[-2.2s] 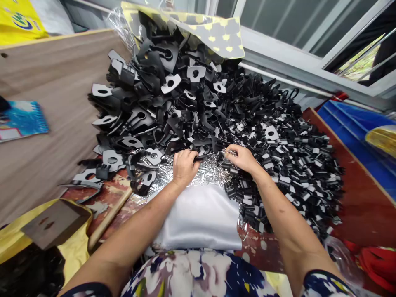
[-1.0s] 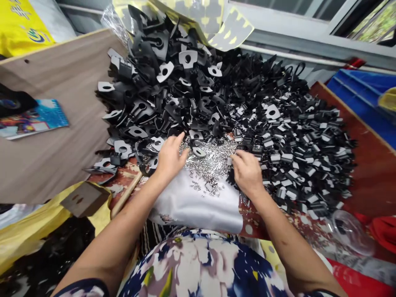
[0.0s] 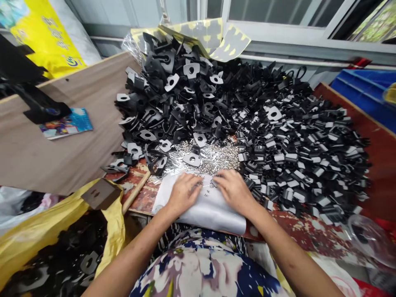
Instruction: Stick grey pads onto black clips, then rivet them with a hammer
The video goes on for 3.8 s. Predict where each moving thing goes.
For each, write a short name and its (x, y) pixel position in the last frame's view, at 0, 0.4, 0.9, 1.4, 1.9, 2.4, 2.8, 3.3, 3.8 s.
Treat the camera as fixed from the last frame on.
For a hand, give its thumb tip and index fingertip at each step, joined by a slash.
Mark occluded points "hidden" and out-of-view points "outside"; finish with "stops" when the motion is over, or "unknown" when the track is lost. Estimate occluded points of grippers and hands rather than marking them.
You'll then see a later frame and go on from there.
black clip plate with hole: hidden hidden hidden hidden (184, 188) (212, 199) (224, 205) (209, 206) (203, 197)
small black clip piece: hidden hidden hidden hidden hidden (240, 198) (225, 208) (206, 214) (204, 212)
left hand: (200, 185)/(205, 182) (176, 179)/(180, 178) (122, 177)/(118, 174) (148, 188)/(159, 185) (180, 197)/(174, 187) (207, 211)/(204, 212) (228, 215)/(227, 215) (208, 218)/(207, 219) (208, 220)/(205, 219)
right hand: (221, 183)/(214, 182) (212, 189)/(210, 193) (215, 214)/(211, 217) (211, 229)/(206, 226) (263, 202)/(250, 191) (246, 201)/(237, 195) (231, 204)/(222, 200) (214, 230)/(204, 208) (218, 206)/(220, 210)

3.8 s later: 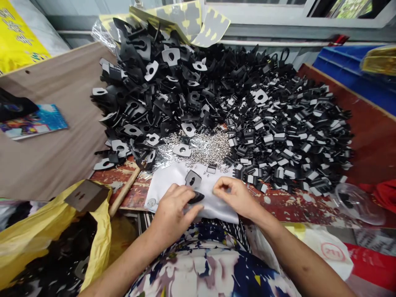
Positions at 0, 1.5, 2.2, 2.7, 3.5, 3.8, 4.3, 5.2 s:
wooden-handled hammer: (126, 189) (126, 189) (126, 189) (126, 189) (197, 124) (192, 153) (197, 190) (202, 198)
black clip plate with hole: (194, 183) (195, 180) (184, 184) (105, 269) (141, 237) (140, 239) (162, 243) (165, 228)
small black clip piece: (196, 198) (191, 194) (179, 200) (101, 256) hidden hidden hidden hidden
left hand: (201, 205)/(197, 204) (189, 179)/(191, 188) (178, 185)/(181, 192) (103, 240)/(118, 234) (131, 216)/(141, 217) (130, 225)/(141, 219) (165, 226)/(170, 203) (167, 231)/(170, 209)
right hand: (211, 191)/(213, 194) (200, 189)/(201, 193) (184, 192)/(184, 199) (127, 204)/(123, 205) (198, 101)/(196, 116) (206, 139)/(203, 152) (225, 202)/(210, 205) (172, 172)/(165, 172)

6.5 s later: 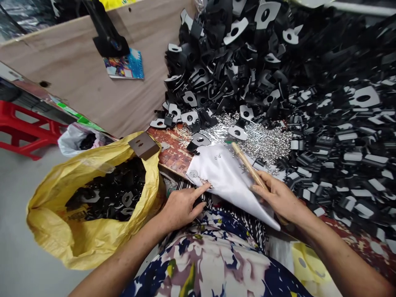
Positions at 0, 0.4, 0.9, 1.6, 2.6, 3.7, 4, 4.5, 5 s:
wooden-handled hammer: (251, 169) (247, 168) (244, 189) (256, 197) (235, 196) (249, 185) stops
black clip plate with hole: (202, 200) (200, 203) (204, 198) (214, 200) (211, 198) hidden hidden hidden hidden
black clip plate with hole: (200, 140) (200, 140) (200, 140) (200, 140) (200, 140) (200, 140) (200, 140) (181, 139) (197, 149)
small black clip piece: (259, 165) (259, 165) (259, 165) (259, 165) (259, 165) (259, 165) (270, 180) (259, 174) (264, 161)
left hand: (201, 203)/(207, 185) (203, 201)/(208, 185) (206, 180)/(209, 179) (209, 180)/(214, 184) (203, 180)/(211, 181) (170, 169)/(170, 160) (197, 155)/(197, 149) (185, 150)/(179, 159) unknown
right hand: (252, 186)/(249, 175) (261, 184)/(255, 171) (257, 208)/(250, 193) (271, 213)/(259, 199) (260, 211)/(246, 193) (272, 169)/(266, 169) (280, 184)/(268, 180) (278, 177)/(264, 173) (270, 165)/(259, 162)

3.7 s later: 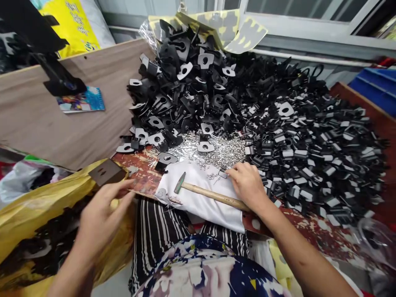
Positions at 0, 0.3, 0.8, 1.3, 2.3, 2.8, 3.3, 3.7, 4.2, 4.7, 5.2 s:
black clip plate with hole: (167, 158) (167, 158) (146, 161) (161, 168) (201, 184) (173, 185) (178, 183) (195, 195) (194, 197) (185, 187) (191, 190)
small black clip piece: (223, 174) (232, 185) (221, 181) (223, 168) (200, 193) (173, 195) (181, 202) (188, 208) (185, 205) (174, 199) (188, 202)
left hand: (130, 193)/(132, 184) (164, 174)/(165, 168) (150, 171)/(145, 180) unknown
right hand: (230, 174)/(227, 175) (239, 186)/(229, 185) (235, 181)/(225, 179) (227, 171)/(219, 170) (207, 191)/(194, 185) (190, 159)/(193, 164) (184, 190)/(181, 194) (203, 210)/(190, 200) (206, 187)/(213, 190) (219, 172)/(219, 174) (191, 196)/(193, 200)

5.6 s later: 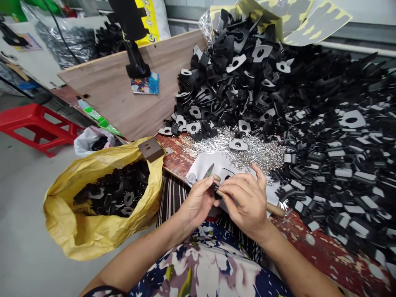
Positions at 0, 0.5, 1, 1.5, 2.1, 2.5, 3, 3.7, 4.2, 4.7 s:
wooden-handled hammer: (272, 209) (272, 209) (272, 209) (272, 209) (272, 209) (272, 209) (230, 186) (237, 193) (232, 181) (240, 184)
black clip plate with hole: (224, 179) (215, 179) (214, 174) (215, 176) (217, 177) (223, 184) (196, 204) (202, 199) (172, 197) hidden
black clip plate with hole: (238, 144) (238, 144) (238, 144) (238, 144) (238, 144) (238, 144) (238, 144) (238, 144) (238, 144) (232, 166)
small black clip piece: (216, 190) (207, 193) (208, 191) (209, 189) (212, 191) (214, 192) hidden hidden hidden hidden
left hand: (215, 177)/(218, 183) (211, 179)/(212, 188) (210, 176)/(209, 184) (206, 175)/(210, 178) (213, 180)/(212, 185) (207, 188)/(210, 186) (194, 186)/(196, 189) (197, 180)/(203, 188) (166, 185)/(162, 178) (181, 206)/(179, 201)
right hand: (224, 188)/(221, 192) (220, 193)/(217, 200) (216, 187)/(213, 199) (218, 185)/(214, 193) (214, 186)/(211, 196) (225, 191)/(224, 199) (245, 196)/(247, 195) (253, 211)/(245, 193) (248, 188)/(243, 187) (245, 137)/(248, 142)

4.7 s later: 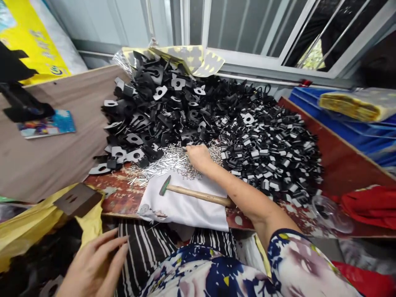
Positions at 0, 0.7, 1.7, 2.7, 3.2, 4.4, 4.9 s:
black clip plate with hole: (184, 179) (188, 213) (194, 200) (182, 198) (189, 197) (191, 198) (181, 194)
small black clip piece: hidden (247, 190) (192, 207) (178, 210) hidden (175, 210) (171, 212)
left hand: (129, 247)/(128, 243) (184, 210)/(186, 211) (194, 207)/(197, 210) (179, 211)/(180, 213) (190, 208)/(185, 219) (172, 197)/(179, 207) (168, 198)/(173, 203)
right hand: (184, 149)/(190, 152) (246, 189)/(249, 193) (200, 200)/(188, 197) (198, 180)/(196, 183) (191, 208)/(186, 208) (235, 193)/(227, 192) (180, 204)/(170, 210)

